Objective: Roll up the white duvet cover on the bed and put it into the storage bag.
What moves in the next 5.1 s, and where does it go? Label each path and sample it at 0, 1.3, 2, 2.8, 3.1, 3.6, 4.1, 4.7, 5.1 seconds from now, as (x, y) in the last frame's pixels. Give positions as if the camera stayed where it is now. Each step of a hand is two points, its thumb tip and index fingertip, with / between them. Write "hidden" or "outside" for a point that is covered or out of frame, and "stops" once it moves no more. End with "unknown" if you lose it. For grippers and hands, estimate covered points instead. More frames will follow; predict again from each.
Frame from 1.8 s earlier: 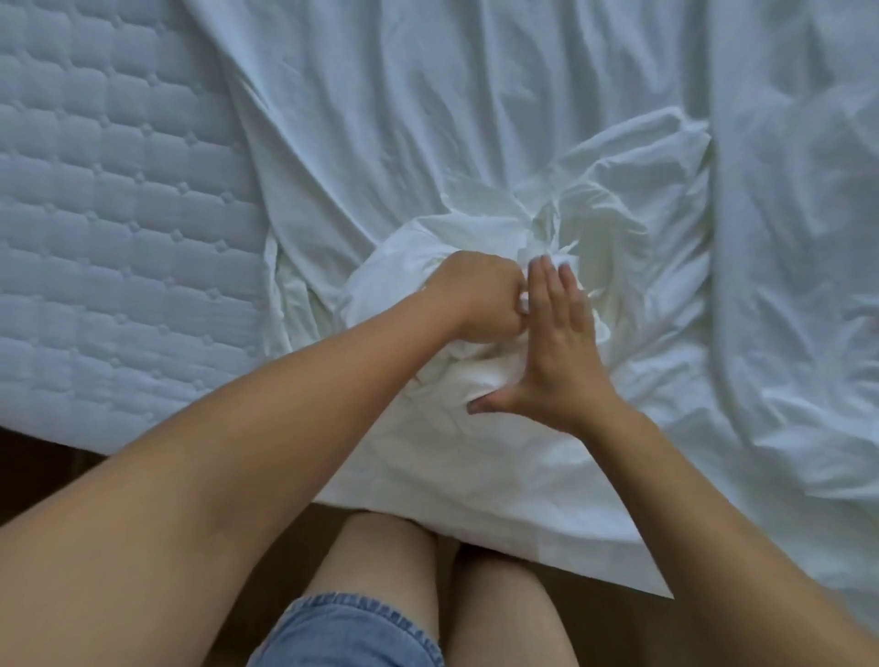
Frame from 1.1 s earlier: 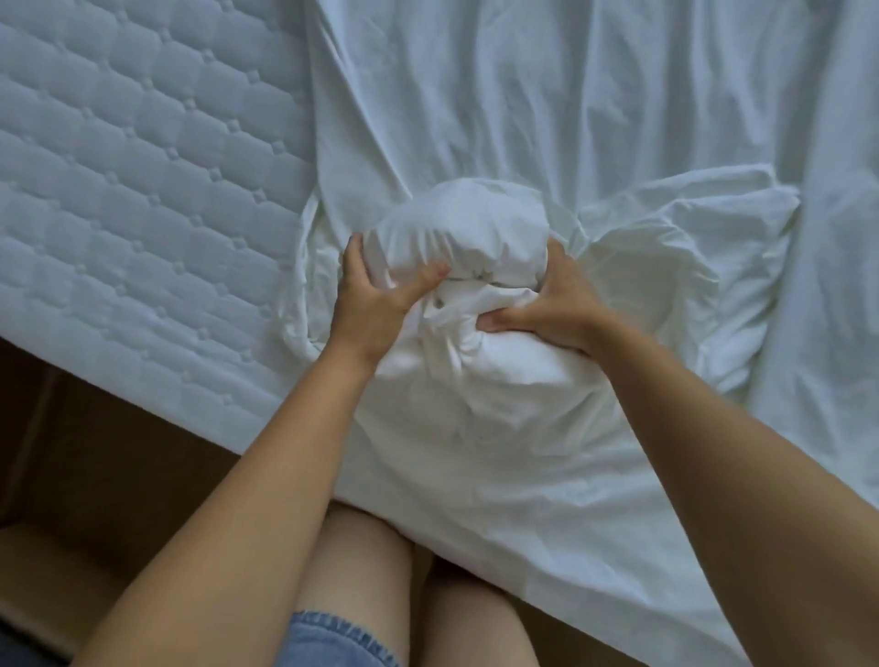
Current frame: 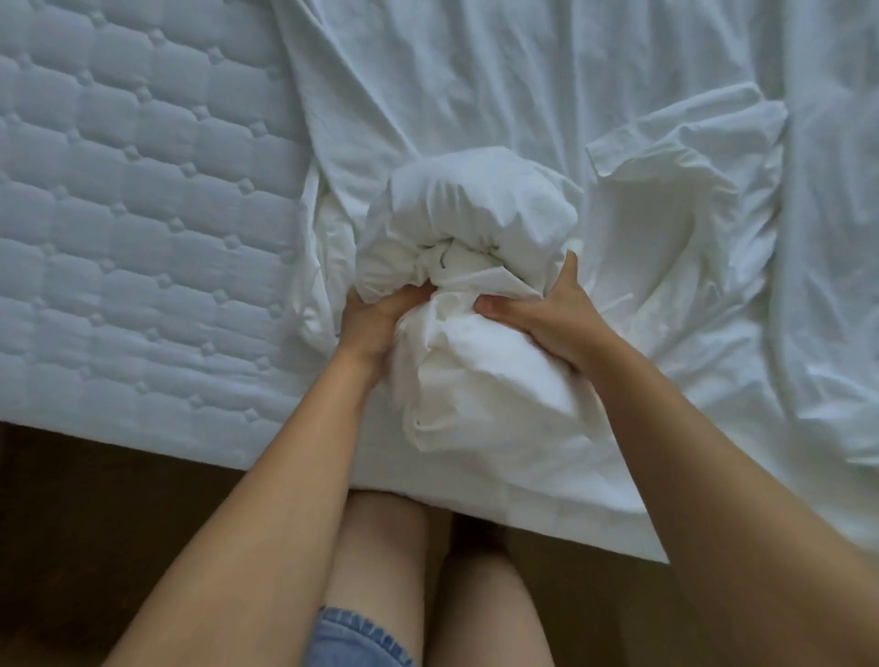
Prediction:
white rolled linen bundle: (474, 296) outside outside outside outside outside outside outside outside
left hand: (441, 286)/(416, 268) outside outside outside outside outside outside outside outside
right hand: (477, 298)/(541, 243) outside outside outside outside outside outside outside outside

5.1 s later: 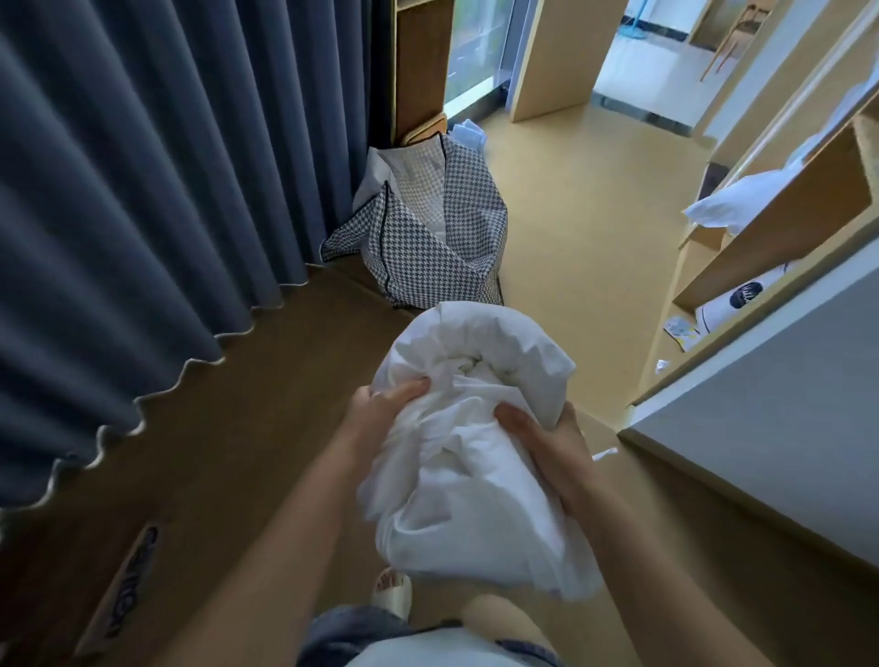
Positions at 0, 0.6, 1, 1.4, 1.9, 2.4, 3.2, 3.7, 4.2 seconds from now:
white rolled linen bundle: (470, 447) (463, 243) (445, 196) (429, 218) (391, 236) stops
houndstooth storage bag: (433, 223) (433, 223) (433, 223) (433, 223) (433, 223) (428, 269) (417, 249) (414, 206) (418, 151)
left hand: (432, 378)/(416, 386) (443, 167)/(441, 174) (420, 111)/(408, 141) (410, 148)/(402, 181) (411, 208)/(395, 214) (400, 247)/(391, 245) (398, 227)/(392, 232) (377, 190)/(370, 196) (397, 117)/(389, 117)
right hand: (502, 410)/(525, 389) (483, 158)/(502, 178) (446, 122)/(466, 135) (428, 151)/(441, 171) (423, 206)/(430, 216) (409, 232)/(412, 236) (395, 233)/(402, 232) (411, 176)/(420, 168) (428, 140)/(435, 137)

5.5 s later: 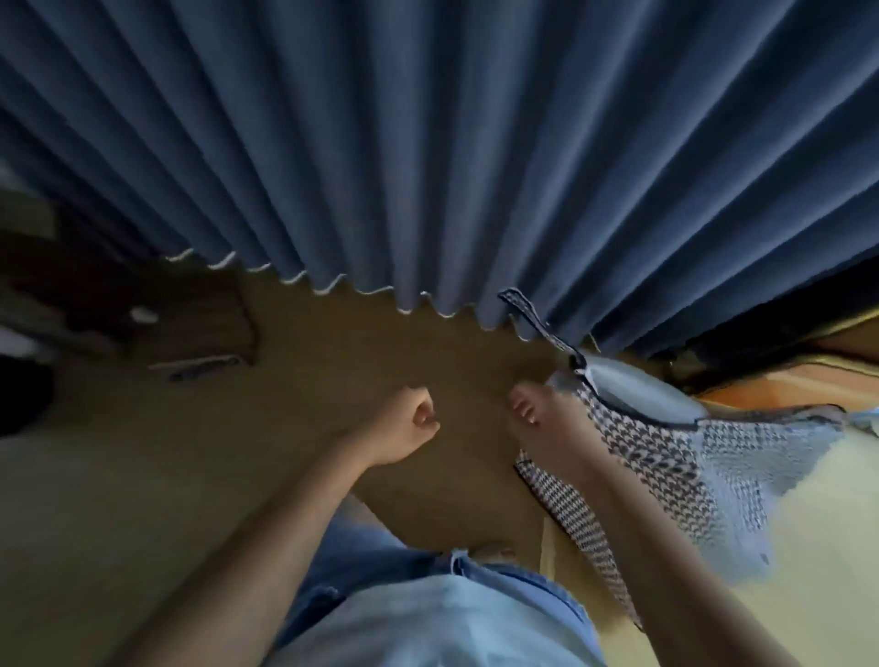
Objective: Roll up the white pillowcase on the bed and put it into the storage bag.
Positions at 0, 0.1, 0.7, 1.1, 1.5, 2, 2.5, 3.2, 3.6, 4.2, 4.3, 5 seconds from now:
left hand: (436, 424)/(430, 423) (335, 429)/(329, 430) outside outside outside outside outside unknown
right hand: (507, 408)/(503, 409) (388, 399)/(392, 401) outside outside outside outside outside unknown

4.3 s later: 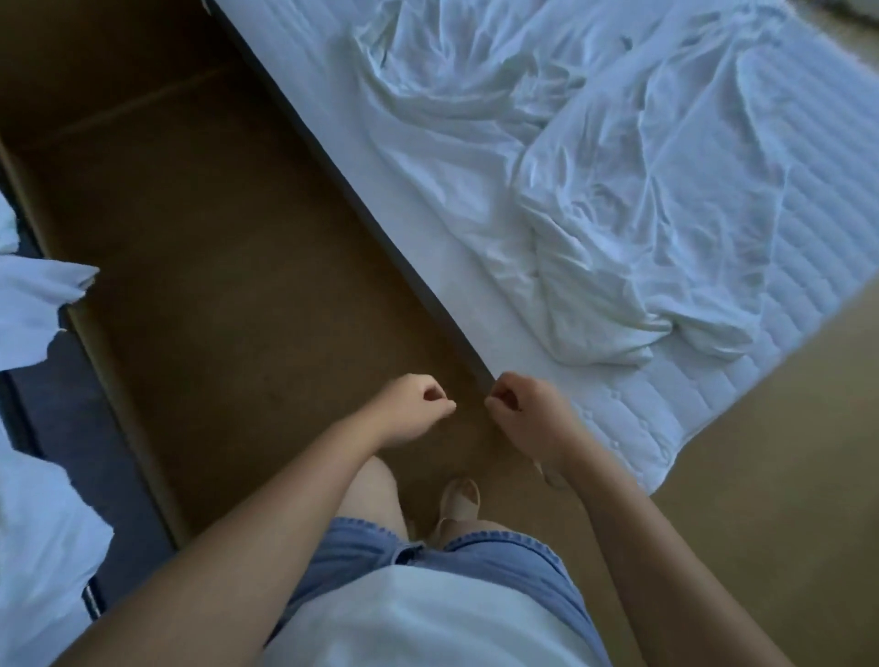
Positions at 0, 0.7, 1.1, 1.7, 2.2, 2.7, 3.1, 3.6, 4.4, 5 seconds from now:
large white duvet cover: (584, 172) (584, 172) (584, 172) (533, 136) (562, 77) (572, 63) (574, 74) (580, 57) (577, 57) (592, 58)
left hand: (453, 403)/(447, 408) (429, 178)/(431, 164) (442, 128)/(438, 95) outside/(442, 21) outside (403, 2)/outside outside outside outside outside
right hand: (488, 397)/(490, 404) (442, 170)/(450, 170) (467, 132)/(473, 102) (429, 21)/(419, 31) outside outside (397, 2)/outside outside outside outside

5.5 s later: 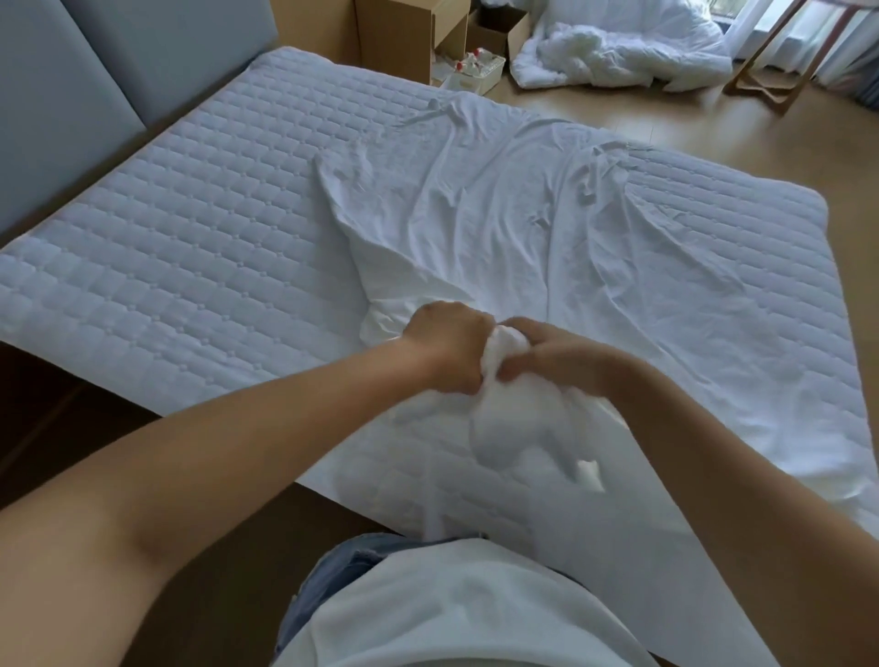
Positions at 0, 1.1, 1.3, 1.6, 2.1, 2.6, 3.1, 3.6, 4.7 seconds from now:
large white duvet cover: (563, 282) (543, 283) (544, 282) (551, 283) (548, 283) (544, 283) (516, 278) (498, 304) (447, 391)
left hand: (483, 370)/(488, 333) (449, 398)/(448, 395) (456, 425)/(452, 330) (453, 414)/(446, 374) (446, 409)/(429, 327) (417, 410)/(416, 376) (413, 442)/(435, 330) (393, 425)/(388, 400) (393, 470)/(411, 398)
right hand: (488, 387)/(482, 342) (446, 406)/(437, 354) (465, 398)/(462, 383) (464, 416)/(464, 362) (442, 402)/(443, 379) (456, 438)/(443, 328) (413, 405)/(421, 398) (429, 484)/(402, 366) (410, 474)/(429, 428)

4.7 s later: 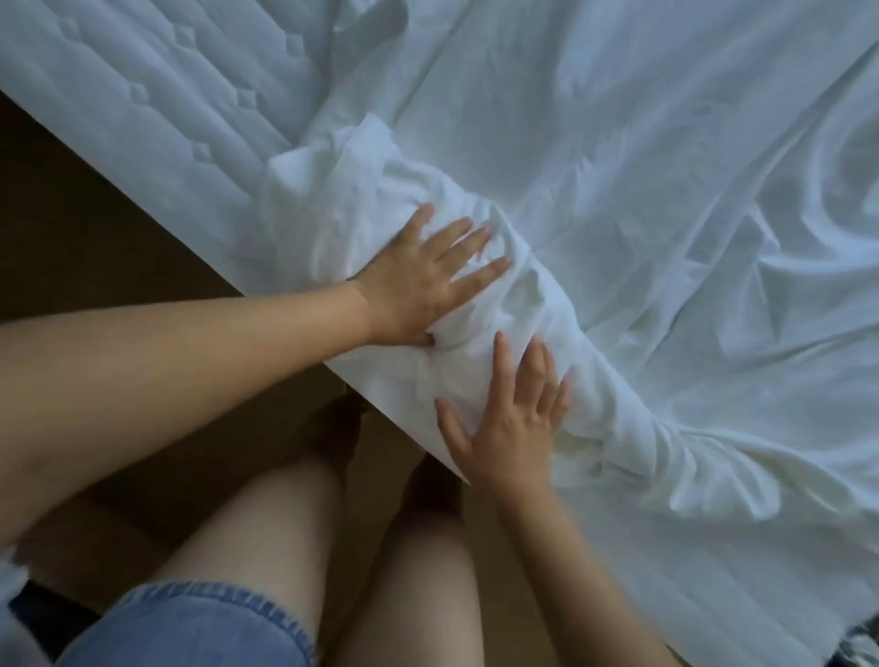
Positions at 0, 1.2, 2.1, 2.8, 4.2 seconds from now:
large white duvet cover: (563, 275) (675, 143) (578, 229) (652, 165) (543, 292)
left hand: (413, 354)/(488, 251) (554, 174)/(564, 150) (404, 289)/(484, 248) (550, 172)/(626, 123) (375, 289)/(450, 271)
right hand: (443, 395)/(502, 332) (582, 211)/(622, 161) (492, 310)/(544, 244) (585, 239)/(623, 187) (423, 394)/(470, 297)

